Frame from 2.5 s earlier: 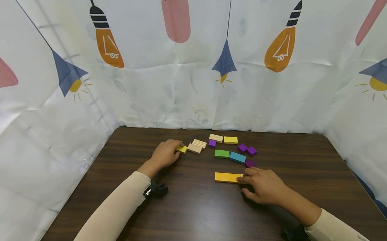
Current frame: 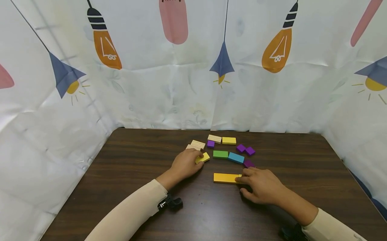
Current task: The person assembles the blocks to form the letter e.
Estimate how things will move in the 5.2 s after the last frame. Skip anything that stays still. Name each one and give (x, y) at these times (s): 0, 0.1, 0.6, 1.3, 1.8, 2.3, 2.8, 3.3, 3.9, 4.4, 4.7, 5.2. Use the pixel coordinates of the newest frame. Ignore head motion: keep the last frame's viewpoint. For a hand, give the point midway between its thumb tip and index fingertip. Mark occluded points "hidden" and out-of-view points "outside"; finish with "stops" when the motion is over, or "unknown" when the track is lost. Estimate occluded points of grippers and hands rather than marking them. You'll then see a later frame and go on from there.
plain wooden block: (193, 147) (193, 147) (193, 147) (193, 147) (193, 147) (193, 147) (195, 150) (194, 150) (192, 152) (190, 153) stops
left hand: (194, 161) (194, 161) (196, 160) (197, 160) (197, 160) (189, 155) (184, 153) (182, 154) (181, 156) stops

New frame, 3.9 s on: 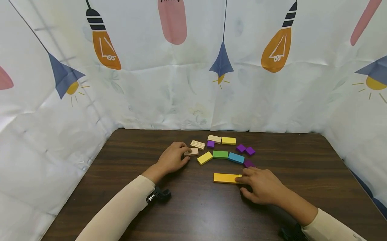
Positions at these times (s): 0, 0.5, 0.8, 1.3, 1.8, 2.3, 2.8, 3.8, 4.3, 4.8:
plain wooden block: (192, 152) (190, 153) (190, 155) (189, 155) (189, 155) (189, 159) (191, 165) (196, 173) stops
left hand: (181, 156) (180, 158) (177, 156) (179, 157) (179, 158) (179, 163) (180, 169) (186, 176) (191, 169) (193, 170)

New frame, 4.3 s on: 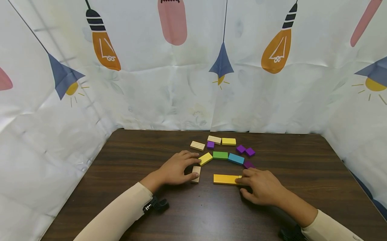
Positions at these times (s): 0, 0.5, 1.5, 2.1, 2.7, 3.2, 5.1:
left hand: (191, 170) (193, 171) (186, 176) (188, 179) (188, 177) (191, 160) unknown

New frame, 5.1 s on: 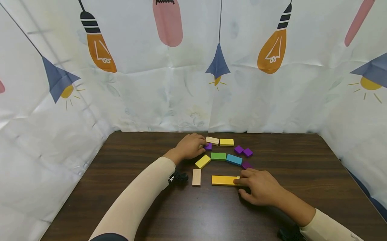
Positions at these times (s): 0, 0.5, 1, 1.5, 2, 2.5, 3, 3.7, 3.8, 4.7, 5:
small purple square block: (208, 147) (208, 148) (209, 150) (209, 151) (208, 162) (207, 171) (208, 177) stops

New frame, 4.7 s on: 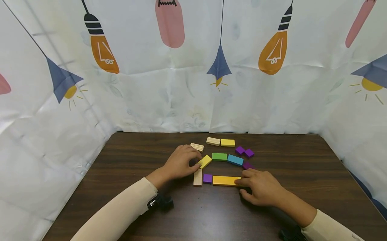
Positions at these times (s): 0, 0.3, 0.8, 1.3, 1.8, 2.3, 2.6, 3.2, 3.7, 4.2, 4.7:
striped-grain wooden block: (197, 147) (197, 147) (197, 148) (197, 147) (197, 147) (196, 147) (195, 147) (194, 152) (196, 159) (197, 167) (200, 177)
left hand: (191, 164) (187, 156) (185, 151) (184, 151) (186, 151) (186, 150) (184, 150) (184, 155) (185, 163) (186, 172) (189, 182)

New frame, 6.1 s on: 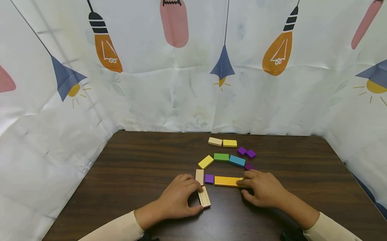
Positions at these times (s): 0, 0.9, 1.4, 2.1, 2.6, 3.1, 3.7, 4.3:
left hand: (193, 202) (193, 203) (193, 203) (193, 192) (207, 182) (210, 178) stops

